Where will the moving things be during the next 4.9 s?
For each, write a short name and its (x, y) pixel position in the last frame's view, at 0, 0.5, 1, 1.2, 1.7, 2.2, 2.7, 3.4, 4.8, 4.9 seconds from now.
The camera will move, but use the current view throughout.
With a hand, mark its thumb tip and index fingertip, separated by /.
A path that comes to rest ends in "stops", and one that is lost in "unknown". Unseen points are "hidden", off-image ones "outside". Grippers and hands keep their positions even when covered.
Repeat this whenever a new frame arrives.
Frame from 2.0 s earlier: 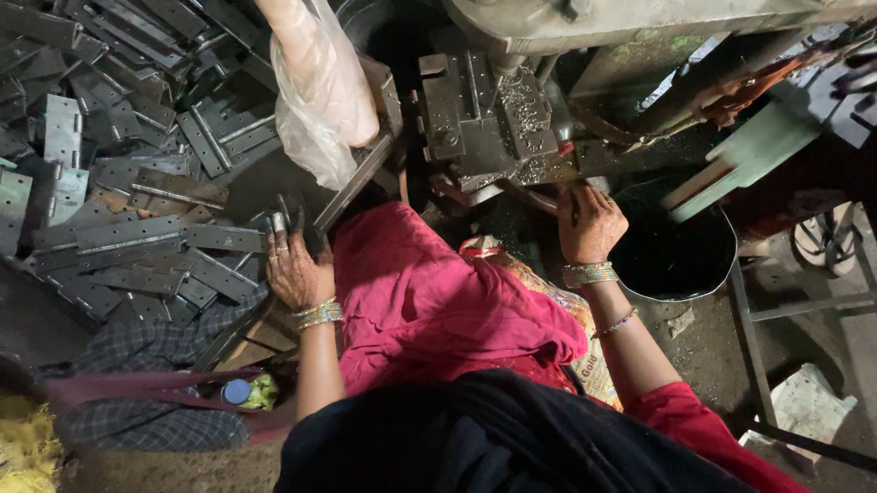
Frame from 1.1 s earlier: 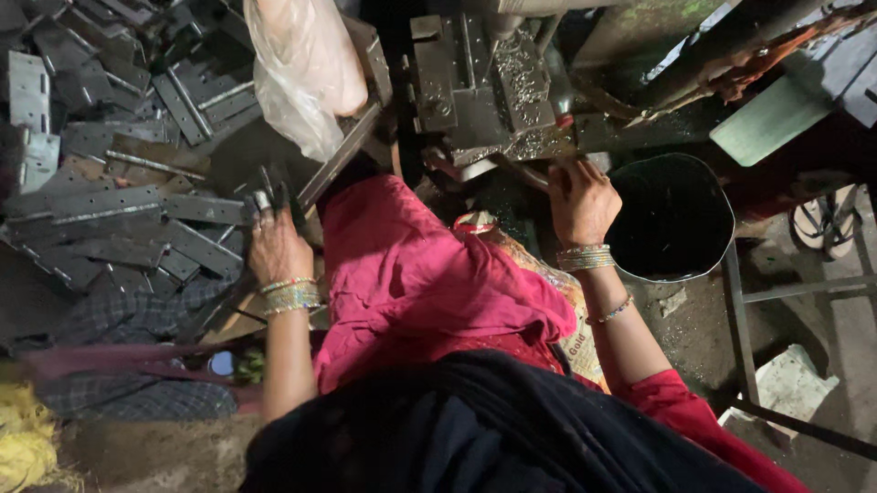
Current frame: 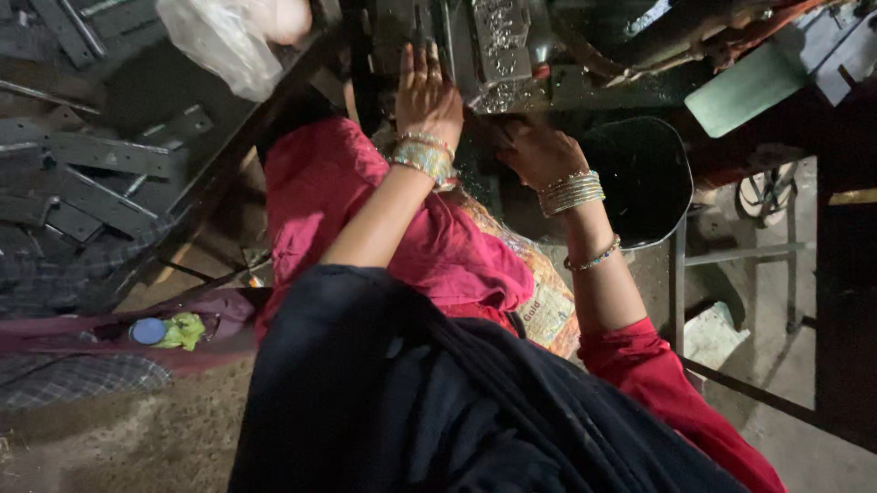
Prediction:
press lever handle: (491, 131) (498, 152) (490, 130) (493, 166) (490, 176) (483, 163) (483, 154) (480, 169) (500, 130) (500, 127)
steel hinge: (419, 30) (422, 22) (424, 7) (423, 13) (423, 16) (421, 12) outside outside (447, 62) (438, 44)
left hand: (450, 91)/(439, 69) (450, 82)/(435, 59) (457, 65)/(439, 50) (457, 64)/(437, 42) (442, 66)/(434, 32) (450, 42)/(439, 22) (443, 23)/(430, 4) (428, 11)/outside (455, 105)/(446, 85) (456, 94)/(446, 85)
right hand: (501, 157)/(514, 149) (501, 175)/(515, 170) (497, 155)/(519, 154) (492, 176)/(498, 163) (499, 182)/(505, 180) (505, 175)/(504, 160) (498, 165)/(507, 177) (493, 183)/(491, 171) (514, 89)/(533, 102) (509, 92)/(532, 107)

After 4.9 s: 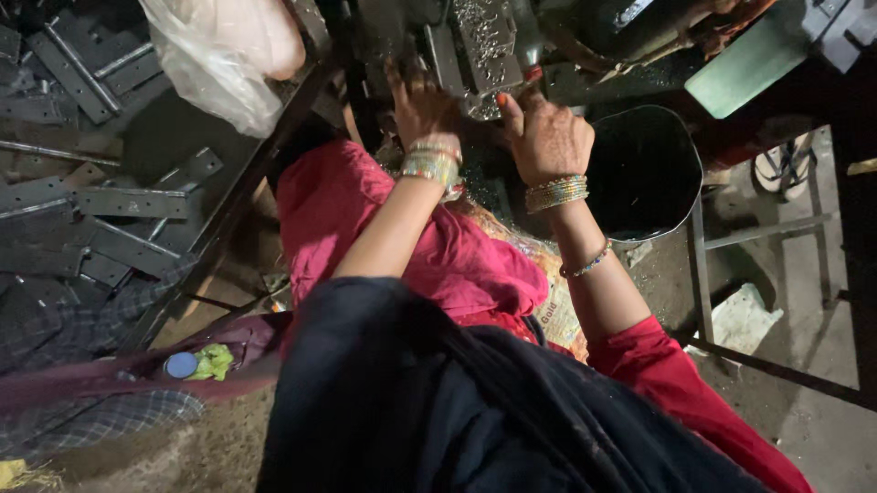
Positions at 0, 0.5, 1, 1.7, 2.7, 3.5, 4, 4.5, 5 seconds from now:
press lever handle: (497, 131) (483, 172) (482, 165) (489, 162) (485, 177) (492, 124) (515, 128) (488, 127) (493, 130)
steel hinge: (429, 59) (416, 53) (409, 46) (412, 31) outside outside stops
steel hinge: (126, 62) (126, 62) (126, 62) (126, 62) (126, 62) (126, 62) (90, 13) (133, 55) (175, 101)
left hand: (452, 104)/(442, 96) (433, 96)/(425, 75) (435, 93)/(423, 79) (436, 67)/(427, 42) (423, 11)/outside (188, 171)/(161, 150) (165, 24)/outside (195, 66)/(169, 63) (178, 113)/(164, 103)
right hand: (502, 97)/(527, 109) (497, 181)/(508, 194) (503, 182)/(515, 188) (498, 164)/(517, 176) (497, 188)/(506, 182) (527, 109)/(537, 124) (545, 111)/(545, 125) (513, 121)/(524, 135) (507, 133)/(515, 134)

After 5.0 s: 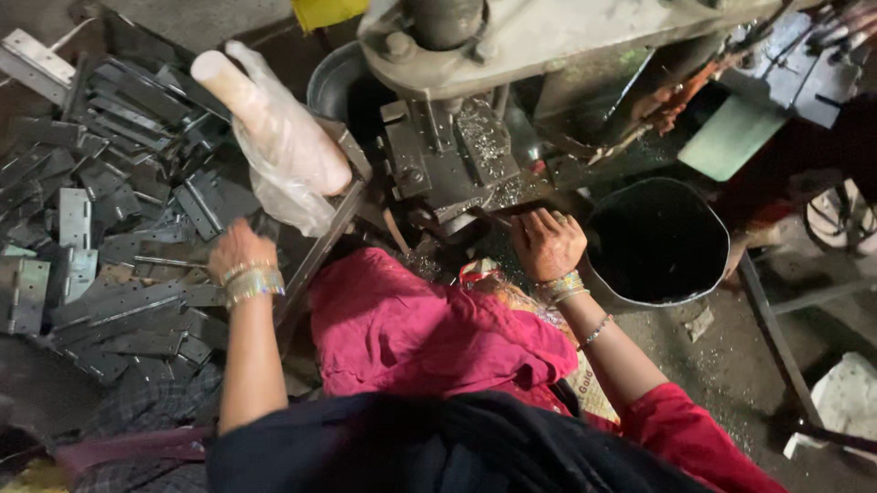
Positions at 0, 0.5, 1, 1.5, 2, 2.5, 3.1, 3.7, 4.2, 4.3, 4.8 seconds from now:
press lever handle: (503, 219) (498, 225) (509, 225) (511, 241) (506, 227) (502, 228) (508, 252) (501, 236) (503, 243) (515, 262) (514, 264)
steel hinge: (258, 227) (273, 265) (447, 185) (450, 172) (445, 159) (445, 162) (447, 163) (444, 164) (442, 148) (442, 148) (428, 133)
left hand: (260, 236)/(251, 231) (286, 285)/(274, 283) (460, 218)/(457, 195) (458, 206)/(448, 188) (458, 187)/(446, 181) (461, 196)/(449, 196) (461, 196)/(448, 189) (457, 193)/(445, 186) (452, 175)/(443, 162) (454, 172)/(446, 158) (444, 150)/(434, 139)
right hand: (516, 220)/(523, 220) (512, 230)/(522, 230) (519, 241)/(532, 230) (524, 260)/(536, 252) (521, 248)/(531, 235) (513, 248)/(538, 245) (519, 270)/(536, 260) (513, 257)/(532, 247) (523, 261)/(540, 260) (526, 274)/(534, 272) (525, 282)/(545, 277)

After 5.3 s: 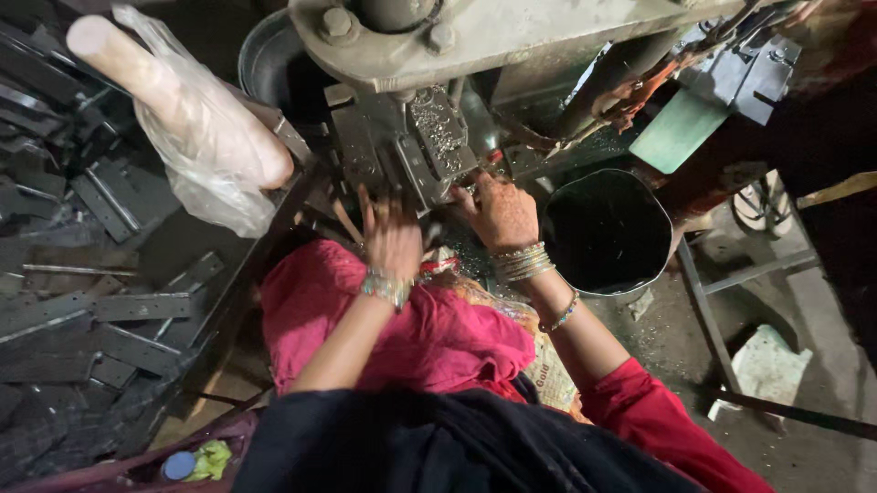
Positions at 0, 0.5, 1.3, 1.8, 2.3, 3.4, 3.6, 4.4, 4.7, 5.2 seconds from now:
press lever handle: (466, 185) (461, 183) (461, 228) (466, 209) (465, 220) (469, 246) (463, 226) (469, 251) (478, 233) (459, 206)
steel hinge: (404, 175) (394, 136) (404, 155) (395, 137) (395, 121) (393, 123) (384, 109) (385, 111) stops
steel hinge: (196, 275) (196, 275) (196, 275) (196, 275) (196, 275) (196, 275) (196, 275) (196, 275) (181, 276) (158, 277)
left hand: (411, 218)/(403, 189) (421, 162)/(418, 161) (412, 184)/(402, 168) (420, 175)/(407, 169) (414, 156)/(401, 137) (403, 158)/(399, 154) (406, 144)/(398, 138) (395, 137)/(386, 120) (390, 171)/(380, 148) (199, 281)/(183, 265)
right hand: (455, 192)/(478, 187) (464, 184)/(481, 181) (475, 238)/(486, 234) (481, 223)/(506, 219) (485, 223)/(490, 211) (485, 252)/(485, 245) (483, 236)/(486, 224) (485, 252)/(505, 250) (498, 243)/(515, 244) (485, 177)/(502, 195)

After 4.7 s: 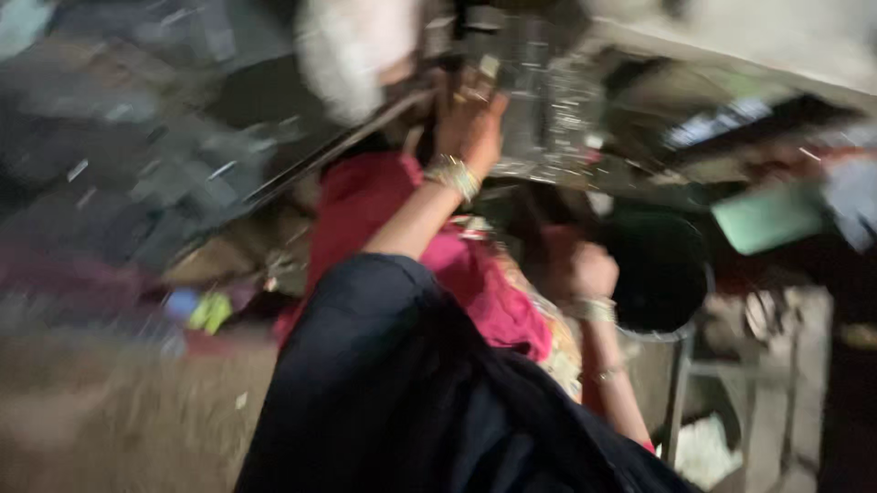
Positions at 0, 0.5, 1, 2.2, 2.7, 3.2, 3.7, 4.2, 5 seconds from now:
press lever handle: (537, 222) (549, 190) (549, 188) (572, 208) (572, 208) (572, 208) (572, 208) (552, 200) (547, 199)
steel hinge: (259, 130) (239, 117) (273, 77) (449, 229) (450, 250) (449, 261) (461, 252) (438, 253) (443, 256)
left hand: (495, 124)/(496, 95) (259, 142)/(251, 118) (279, 86)/(273, 94) (436, 255)/(442, 225) (435, 268)/(436, 244) (423, 271)/(429, 243) (433, 283)/(440, 256) (406, 265)/(413, 263) (409, 272)/(424, 255)
right hand: (552, 240)/(564, 248) (591, 173)/(592, 198) (588, 178)/(590, 196) (452, 269)/(467, 215) (452, 287)/(459, 241) (459, 274)/(466, 246) (471, 255)/(471, 244) (576, 191)/(582, 196) (575, 195)/(578, 194)

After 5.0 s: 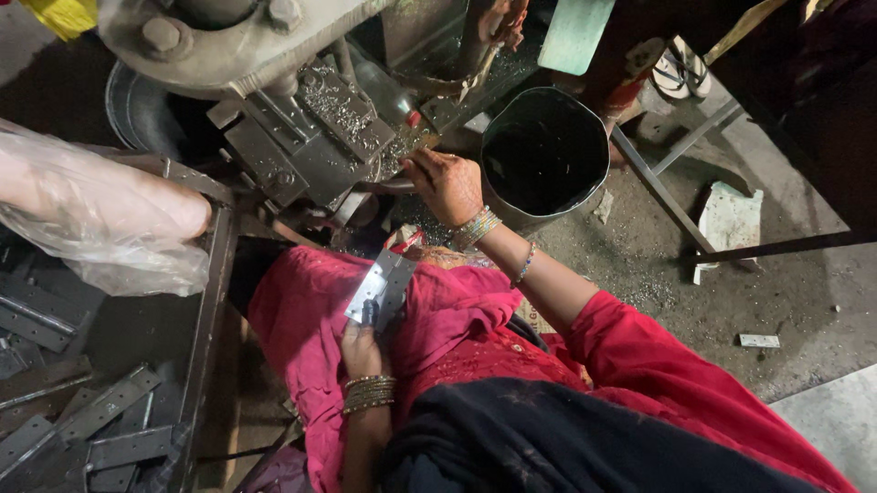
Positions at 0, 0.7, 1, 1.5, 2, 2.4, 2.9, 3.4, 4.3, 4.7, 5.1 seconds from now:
press lever handle: (393, 186) (391, 187) (391, 186) (393, 186) (402, 185) (400, 187) (428, 215) (379, 189) (378, 182) stops
steel hinge: (381, 289) (380, 290) (380, 289) (380, 288) (322, 177) (323, 162) (313, 164) (312, 155) (311, 143) (309, 139) (307, 133)
left hand: (371, 324)/(370, 301) (368, 325)/(370, 309) (369, 321)/(370, 302) (369, 322)/(369, 301) (360, 224)/(347, 203) (355, 197)/(336, 176) (320, 184)/(294, 172) (338, 191)/(325, 186) (323, 166)/(308, 151) (340, 165)/(328, 162) (340, 161)/(325, 156)
right hand: (405, 165)/(409, 161) (405, 166)/(407, 162) (405, 167)/(407, 163) (410, 166)/(410, 160) (412, 159)/(415, 157) (409, 183)/(419, 180) (438, 226)/(447, 212) (386, 197)/(408, 178) (385, 189)/(388, 169) (387, 187)/(391, 168) (387, 182)/(393, 166)

